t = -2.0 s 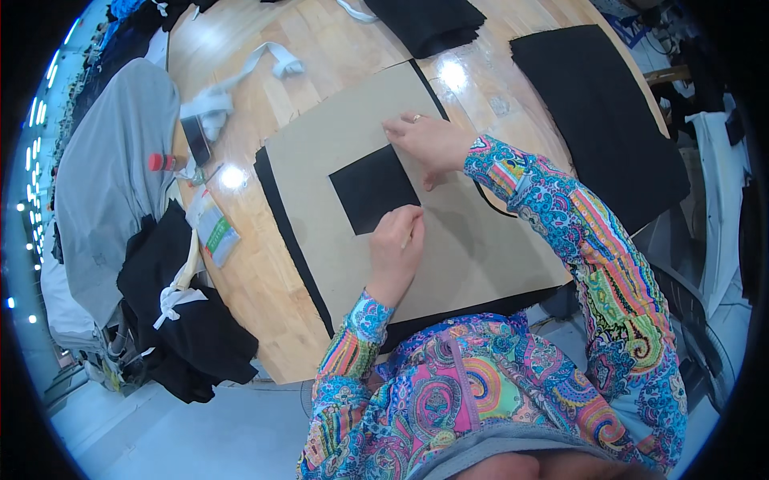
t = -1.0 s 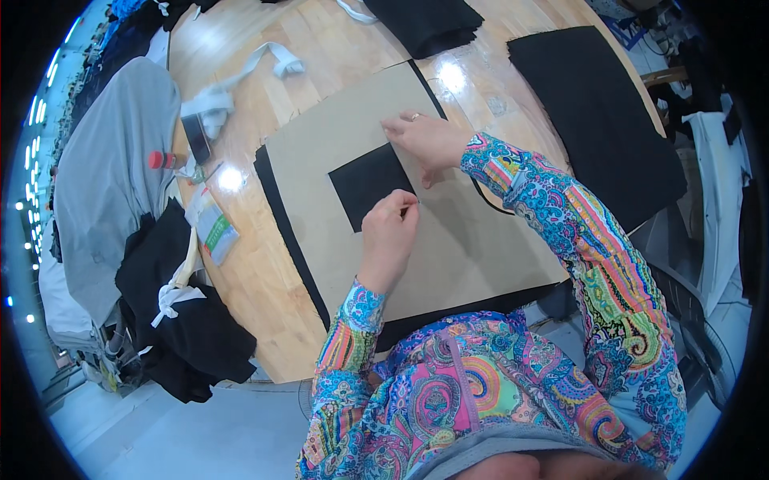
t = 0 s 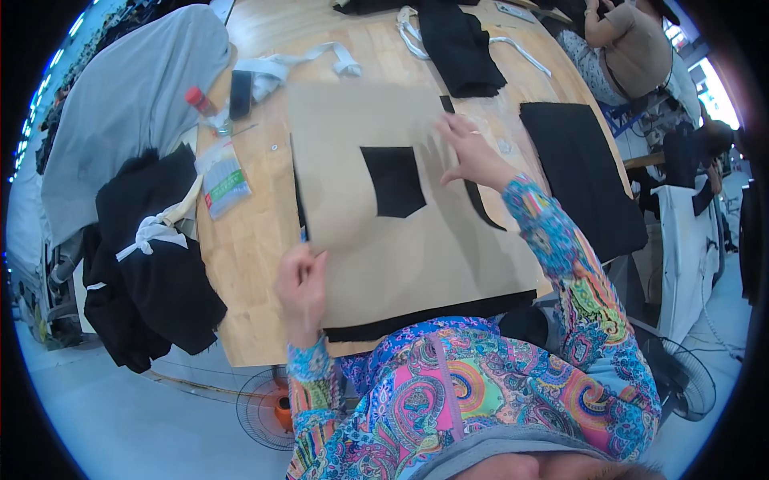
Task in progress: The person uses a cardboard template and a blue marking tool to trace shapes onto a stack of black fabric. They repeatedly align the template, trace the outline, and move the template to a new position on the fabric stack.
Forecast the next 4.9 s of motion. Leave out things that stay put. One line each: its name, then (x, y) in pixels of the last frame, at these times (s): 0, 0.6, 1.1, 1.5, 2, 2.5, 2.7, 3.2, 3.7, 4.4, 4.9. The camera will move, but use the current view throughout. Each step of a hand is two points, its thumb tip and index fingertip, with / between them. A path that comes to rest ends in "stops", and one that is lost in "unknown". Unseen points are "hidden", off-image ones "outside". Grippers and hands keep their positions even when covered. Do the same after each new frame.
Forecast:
cardboard template with pocket cutout: (408, 232) (186, 259) (225, 229) stops
thin blue marking pen: (304, 240) (179, 344) (351, 294) (346, 298) (383, 288) (551, 39) (607, 138) (568, 266) (333, 234) (261, 320) (261, 320)
black fabric panel: (395, 186) (395, 186) (391, 222) (413, 216) (585, 241) (600, 87) (622, 129) (586, 194) stops
left hand: (314, 261)/(301, 264) (177, 329)/(176, 335) (359, 316)/(357, 310) (362, 297)/(359, 303) (397, 300)/(394, 299) (580, 46)/(572, 47) (601, 161)/(606, 166) (564, 270)/(565, 269) (356, 244)/(347, 242) (267, 301)/(262, 304) (263, 302)/(262, 304)
right hand: (447, 173)/(438, 122) (493, 255)/(501, 234) (509, 234)/(518, 220) (417, 291)/(406, 259) (632, 247)/(641, 230) (688, 108)/(686, 90) (698, 150)/(693, 135) (647, 232)/(644, 224) (593, 195)/(598, 177) (386, 280)/(379, 256) (371, 326)/(348, 300)

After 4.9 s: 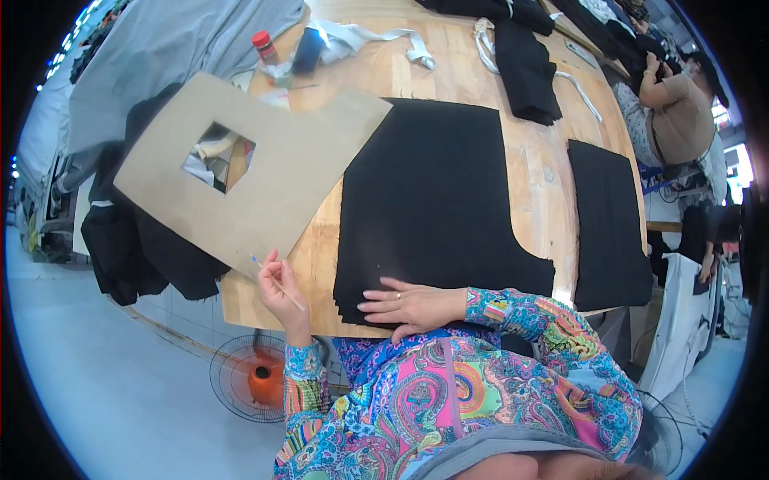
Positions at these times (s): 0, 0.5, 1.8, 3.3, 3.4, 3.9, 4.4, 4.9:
cardboard template with pocket cutout: (262, 178) (262, 178) (262, 178) (262, 178) (262, 178) (259, 178) (263, 179) (227, 168)
thin blue marking pen: (276, 282) (360, 290) (360, 292) (390, 277) (388, 280) (208, 267) (208, 264) (157, 298)
left hand: (284, 263)/(281, 265) (370, 269)/(361, 267) (366, 271)/(359, 269) (401, 254)/(393, 246) (401, 255)/(392, 248) (224, 246)/(206, 254) (212, 243)/(205, 255) (173, 262)/(168, 284)
right hand: (391, 311)/(374, 280) (428, 186)/(443, 152) (433, 245)/(439, 214) (506, 288)/(534, 261) (509, 285)/(534, 258) (474, 262)/(499, 224) (390, 351)/(369, 324) (405, 294)/(389, 270)

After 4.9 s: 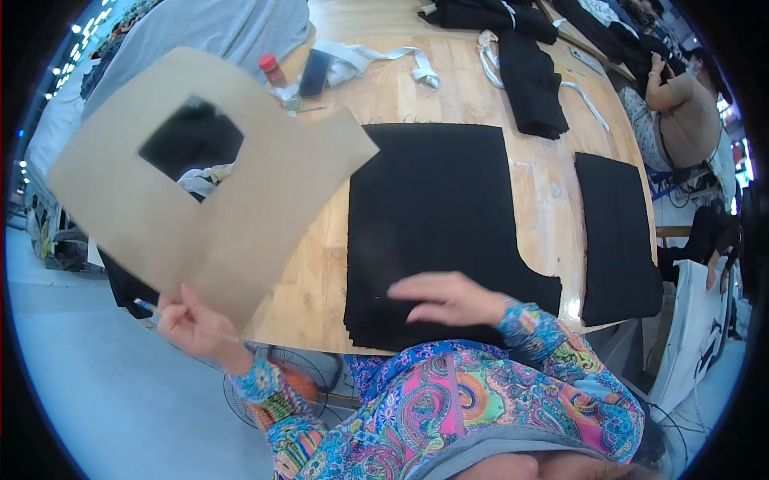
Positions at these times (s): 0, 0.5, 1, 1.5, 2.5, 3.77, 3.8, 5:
cardboard template with pocket cutout: (240, 194) (420, 234) (469, 267) (456, 260) stops
thin blue marking pen: (174, 319) (241, 268) (377, 275) (364, 266) (362, 275) (356, 332) stops
left hand: (190, 286)/(185, 307) (279, 278)/(260, 295) (390, 266)/(381, 266) (378, 258)/(365, 254) (380, 268)/(367, 265) (367, 320)/(356, 324) (368, 321)/(358, 324) (368, 326)/(362, 327)
right hand: (416, 318)/(400, 295) (649, 158)/(663, 133) (520, 154)/(525, 145) (414, 169)/(408, 140) (396, 176)/(392, 143) (403, 184)/(394, 140) stops

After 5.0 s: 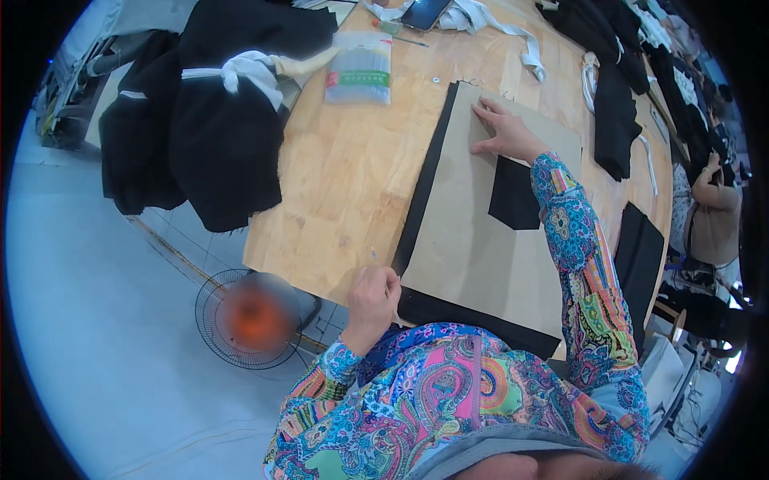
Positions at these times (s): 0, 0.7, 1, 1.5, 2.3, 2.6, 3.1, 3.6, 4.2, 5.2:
thin blue marking pen: (386, 289) (383, 293) (383, 290) (388, 291) (382, 282) (382, 283) (378, 282) stops
left hand: (395, 281)/(390, 281) (391, 281)/(386, 281) (387, 281)/(390, 276) (397, 283)/(394, 276) (399, 274)/(390, 277) (398, 274)/(389, 276) (394, 270)/(385, 275) (387, 265)/(378, 269) stops

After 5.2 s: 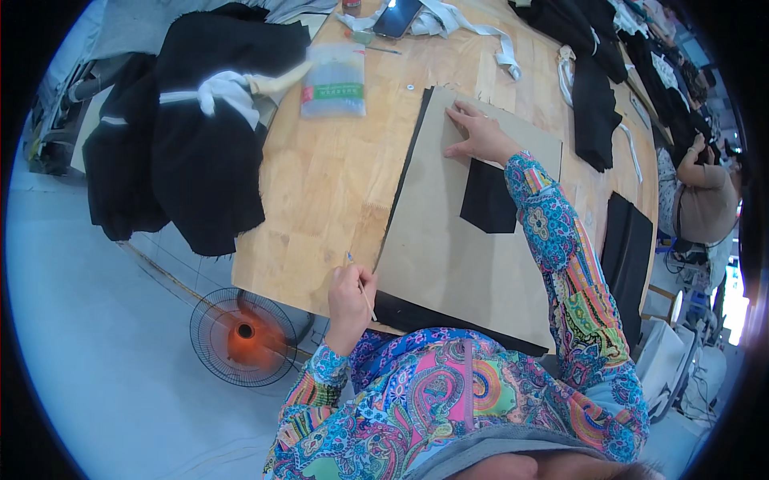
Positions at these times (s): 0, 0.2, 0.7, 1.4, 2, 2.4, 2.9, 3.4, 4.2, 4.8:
thin blue marking pen: (362, 288) (361, 287) (355, 285) (426, 230) (415, 223) (449, 181) (494, 160) (494, 162) (440, 145) (438, 144)
left hand: (374, 276)/(365, 279) (374, 276)/(365, 279) (370, 277)/(362, 279) (433, 237)/(430, 223) (426, 229)/(424, 213) (458, 190)/(453, 186) (502, 168)/(497, 165) (501, 169)/(496, 164) (451, 148)/(445, 146) (447, 149)/(440, 147)
right hand: (449, 155)/(450, 110) (448, 156)/(450, 111) (443, 158)/(445, 114) (429, 159)/(433, 117) (493, 232)/(502, 195) (492, 245)/(506, 199) (490, 245)/(506, 192) stops

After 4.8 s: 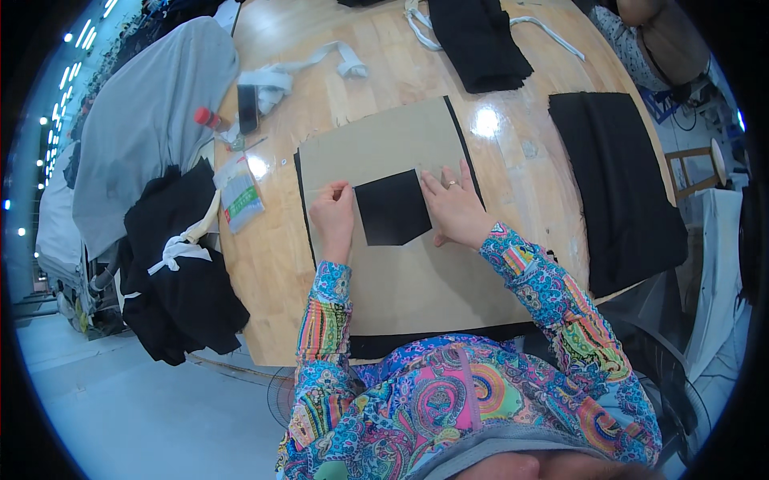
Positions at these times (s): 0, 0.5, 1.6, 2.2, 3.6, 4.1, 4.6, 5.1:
cardboard template with pocket cutout: (410, 257) hidden hidden (412, 258) (428, 261) (417, 257) stops
thin blue marking pen: (338, 187) (336, 189) (380, 250) (382, 249) (411, 238) (389, 251) (385, 209) (397, 178)
left hand: (346, 187)/(344, 187) (344, 187)/(343, 187) (384, 247)/(382, 244) (388, 246)/(387, 243) (417, 236)/(415, 233) (393, 248)/(393, 245) (391, 203)/(394, 200) (404, 174)/(402, 171)

